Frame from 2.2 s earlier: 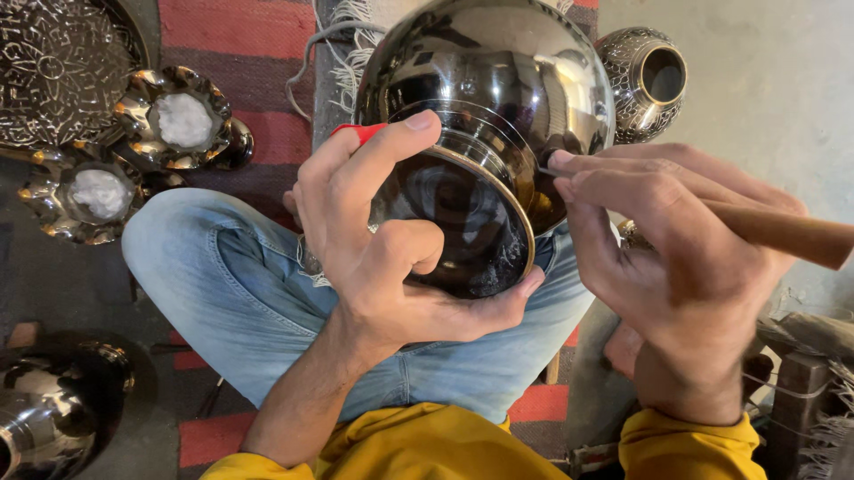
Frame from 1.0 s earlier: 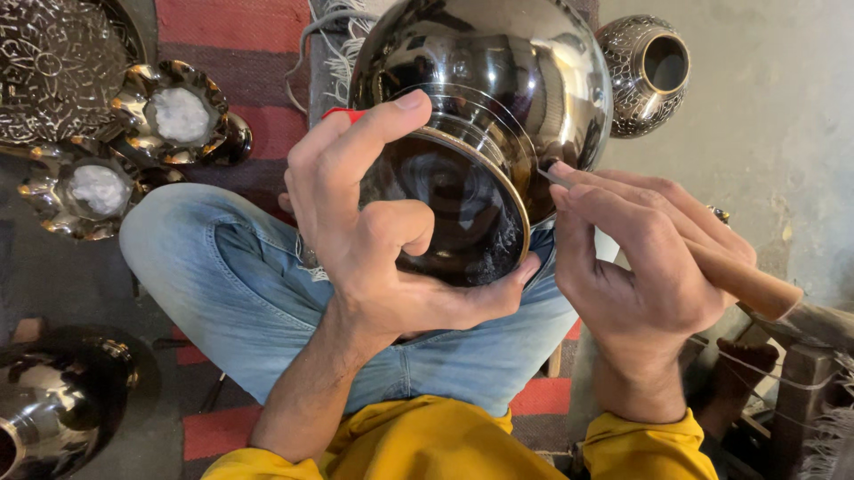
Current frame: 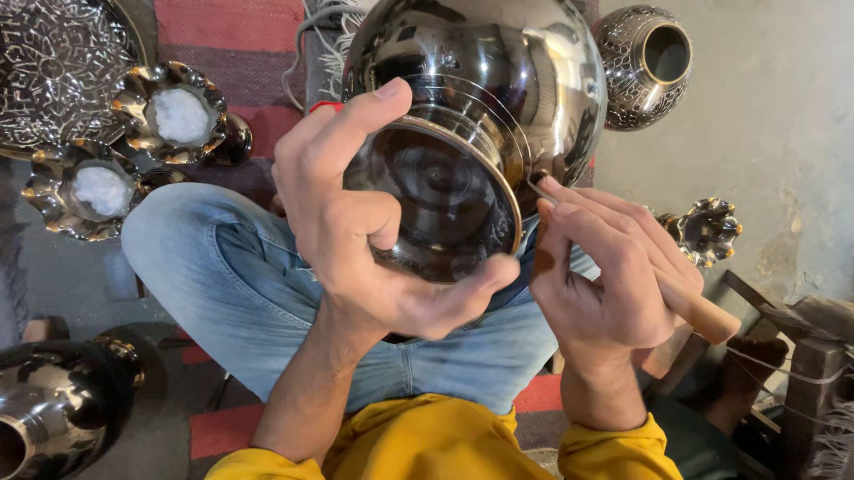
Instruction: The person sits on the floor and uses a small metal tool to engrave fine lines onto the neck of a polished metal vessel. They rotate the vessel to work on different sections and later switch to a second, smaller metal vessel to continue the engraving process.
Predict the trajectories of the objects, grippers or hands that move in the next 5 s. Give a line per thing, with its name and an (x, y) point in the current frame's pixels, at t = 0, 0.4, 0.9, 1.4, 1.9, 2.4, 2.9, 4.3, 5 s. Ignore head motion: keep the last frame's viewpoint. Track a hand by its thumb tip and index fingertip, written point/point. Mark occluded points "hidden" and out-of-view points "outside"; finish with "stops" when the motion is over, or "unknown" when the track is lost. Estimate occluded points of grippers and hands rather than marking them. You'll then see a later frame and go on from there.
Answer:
large round polished black metal vase: (470, 101) (471, 104) (472, 102) (474, 107) (453, 197) (253, 83) hidden (216, 15) (216, 15)
wooden-handled engraving tool: (643, 267) (632, 275) (614, 290) (567, 255) (623, 184) (578, 58) hidden (601, 250) (651, 235)
small fluted metal vase with gold base: (187, 120) (187, 120) (187, 120) (187, 120) (187, 120) (187, 120) (187, 120) (181, 126) (434, 147)
left hand: (510, 257)/(390, 210) (529, 276)/(385, 206) (462, 294)/(365, 214) (524, 295)/(390, 203) (450, 333)/(365, 268) (330, 268)/(248, 247) (295, 243)/(233, 206) (220, 178)/(180, 61) (497, 251)/(457, 238)
right hand: (556, 184)/(569, 202) (550, 197)/(566, 211) (539, 202)/(558, 222) (543, 235)/(567, 236) (605, 149)/(619, 169) outside/(538, 10) unknown

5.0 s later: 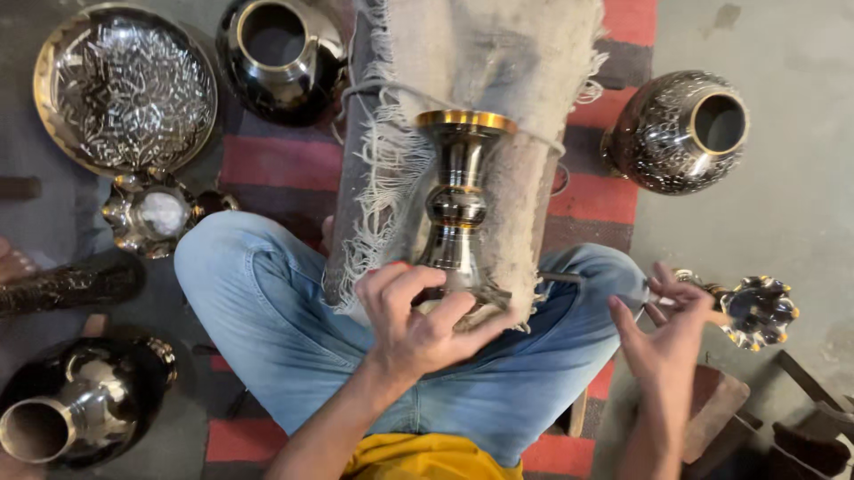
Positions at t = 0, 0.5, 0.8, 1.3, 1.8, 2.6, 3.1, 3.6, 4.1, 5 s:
wooden-handled engraving tool: (687, 307) (602, 204) (583, 188) (573, 204) (566, 201) (587, 186) (604, 192) (591, 193) (591, 192) (588, 209)
left hand: (514, 310)/(471, 298) (511, 356)/(406, 194) (522, 368)/(394, 186) (529, 357)/(417, 183) (525, 354)/(428, 187) (516, 356)/(390, 185) (503, 364)/(391, 191) (500, 376)/(374, 204) (504, 378)/(387, 211) (513, 396)/(395, 205)
right hand: (621, 295)/(666, 288) (545, 200)/(561, 195) (519, 172)/(537, 175) (514, 153)/(516, 166) (506, 154)/(500, 161) (506, 178)/(509, 187) (525, 198)/(524, 197) (542, 183)/(573, 188) (546, 178)/(573, 191) (518, 199)/(537, 200)

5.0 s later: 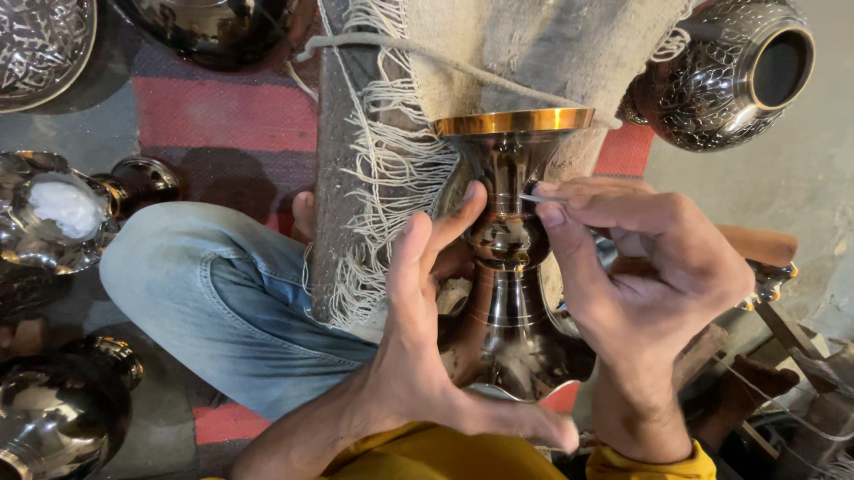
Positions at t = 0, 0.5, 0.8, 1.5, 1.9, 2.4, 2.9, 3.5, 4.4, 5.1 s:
wooden-handled engraving tool: (660, 224) (708, 184) (700, 191) (688, 201) (693, 184) (689, 169) (635, 176) (647, 168) (665, 205) (690, 185)
left hand: (553, 436)/(407, 226) (564, 423)/(385, 235) (560, 413)/(398, 228) (561, 402)/(420, 243) (556, 410)/(409, 242) (547, 419)/(388, 245) (548, 423)/(354, 236) (528, 421)/(382, 233) (531, 414)/(409, 230) (573, 416)/(443, 231)
right hand: (561, 199)/(590, 205) (604, 160)/(634, 167) (575, 145)/(594, 166) (551, 159)/(565, 170) (566, 175)/(581, 170) (583, 194)/(593, 179) (581, 169)/(616, 167) (594, 153)/(622, 164) (571, 190)/(602, 198) (602, 172)/(625, 176)

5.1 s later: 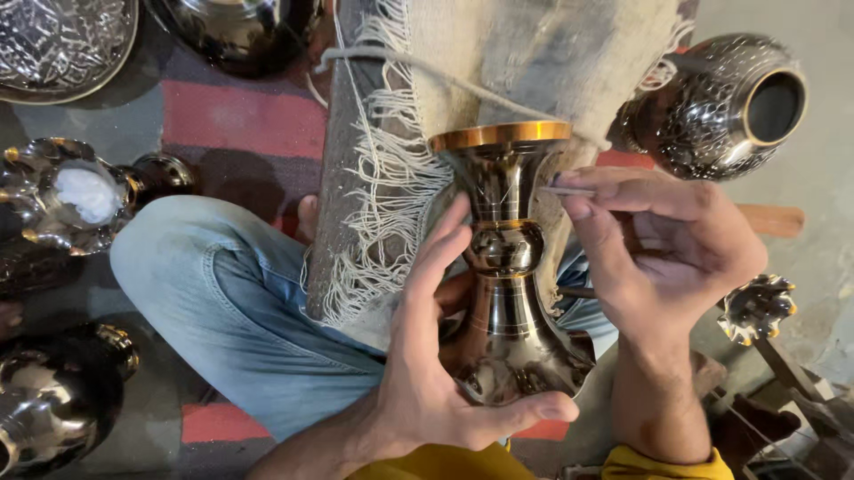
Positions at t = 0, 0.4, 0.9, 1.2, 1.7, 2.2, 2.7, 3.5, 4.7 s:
wooden-handled engraving tool: (674, 207) (678, 202) (636, 237) (653, 216) (685, 186) (701, 162) (668, 211) (605, 208) (614, 241)
small fluted metal vase with gold base: (504, 247) (502, 248) (503, 248) (504, 249) (500, 250) (493, 248) (461, 246) (482, 266) (487, 264)
left hand: (551, 426)/(436, 237) (521, 436)/(419, 229) (536, 413)/(429, 237) (531, 412)/(424, 234) (524, 415)/(419, 234) (475, 402)/(404, 227) (346, 354)/(379, 221) (461, 418)/(381, 240) (470, 421)/(407, 236)
right hand: (591, 191)/(613, 195) (563, 174)/(583, 179) (530, 159)/(537, 177) (535, 176)/(549, 191) (561, 190)/(558, 185) (618, 170)/(640, 169) (634, 200)/(665, 198) (556, 192)/(581, 203) (539, 226)/(559, 237)

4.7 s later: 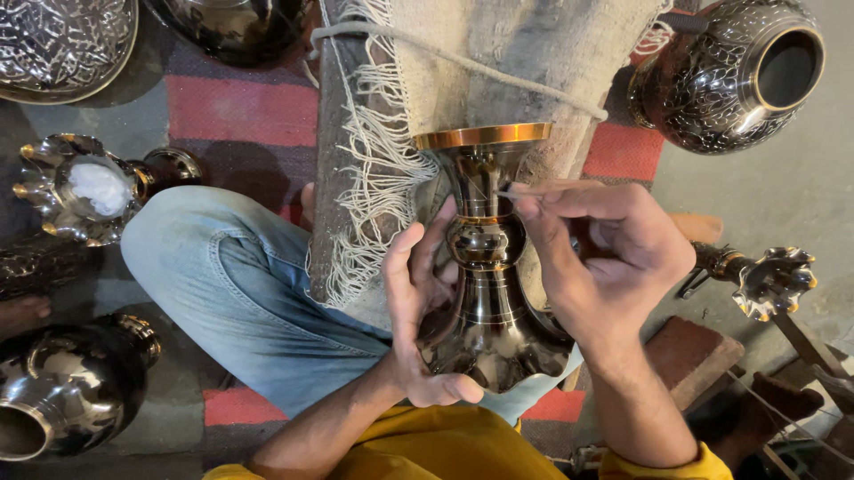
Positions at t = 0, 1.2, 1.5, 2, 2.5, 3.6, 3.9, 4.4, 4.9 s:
wooden-handled engraving tool: (614, 213) (695, 253) (637, 208) (611, 220) (635, 194) (645, 178) (611, 184) (641, 181) (656, 209)
left hand: (470, 394)/(406, 217) (467, 377)/(382, 219) (508, 385)/(393, 232) (518, 383)/(406, 229) (510, 387)/(402, 228) (433, 376)/(376, 223) (442, 393)/(372, 229) (423, 368)/(376, 225) (360, 329)/(368, 228)
right hand: (537, 201)/(557, 212) (611, 225)/(637, 241) (537, 172)/(554, 183) (511, 154)/(517, 164) (529, 170)/(535, 184) (586, 167)/(611, 165) (556, 171)/(585, 175) (604, 168)/(629, 172) (625, 196)/(655, 194)

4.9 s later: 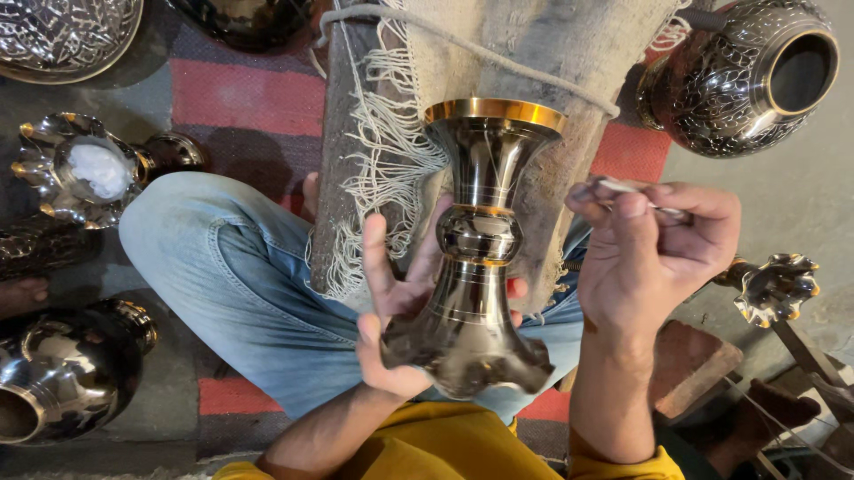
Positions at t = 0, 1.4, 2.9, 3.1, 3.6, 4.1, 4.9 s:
wooden-handled engraving tool: (663, 209) (694, 283) (736, 215) (725, 207) (700, 189) (646, 181) (642, 183)
small fluted metal vase with gold base: (478, 235) (500, 219) (596, 244) (598, 265) (513, 236) (501, 234) (507, 243)
left hand: (361, 321)/(371, 220) (510, 366)/(440, 250) (533, 375)/(515, 337) (499, 355)/(501, 341) (516, 354)/(538, 358) (505, 342)/(493, 341) (513, 352)/(498, 348)
right hand: (632, 196)/(664, 195) (611, 250)/(676, 263) (697, 158)/(604, 128) (697, 198)/(592, 152) (655, 203)/(689, 176) (588, 171)/(617, 178) (581, 166)/(602, 178)

